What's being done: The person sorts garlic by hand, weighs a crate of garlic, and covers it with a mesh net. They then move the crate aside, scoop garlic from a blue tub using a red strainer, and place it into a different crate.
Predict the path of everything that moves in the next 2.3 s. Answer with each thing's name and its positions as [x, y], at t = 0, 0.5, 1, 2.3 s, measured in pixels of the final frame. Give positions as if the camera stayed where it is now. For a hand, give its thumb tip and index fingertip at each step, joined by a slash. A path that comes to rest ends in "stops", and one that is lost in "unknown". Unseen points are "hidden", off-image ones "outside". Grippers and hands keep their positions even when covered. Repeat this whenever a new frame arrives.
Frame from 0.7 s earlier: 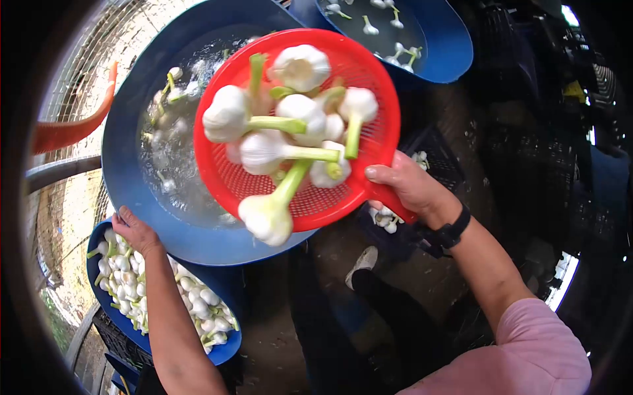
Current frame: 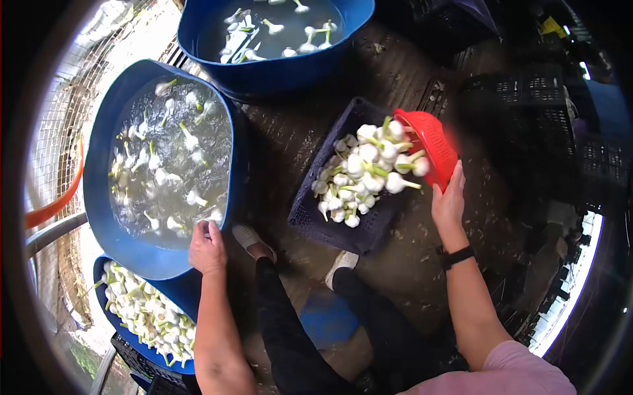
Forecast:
red plastic strainer: [429, 148] [453, 153] [461, 92] [224, 3]
bunch of washed garlic bulbs: [388, 156] [354, 172] [354, 172] hidden
left hand: [212, 221]/[205, 222] [213, 223]/[210, 229] [211, 226]/[202, 226] [246, 59]/[235, 74]
right hand: [436, 185]/[455, 168] [462, 177]/[449, 179] [478, 119]/[478, 117] outside

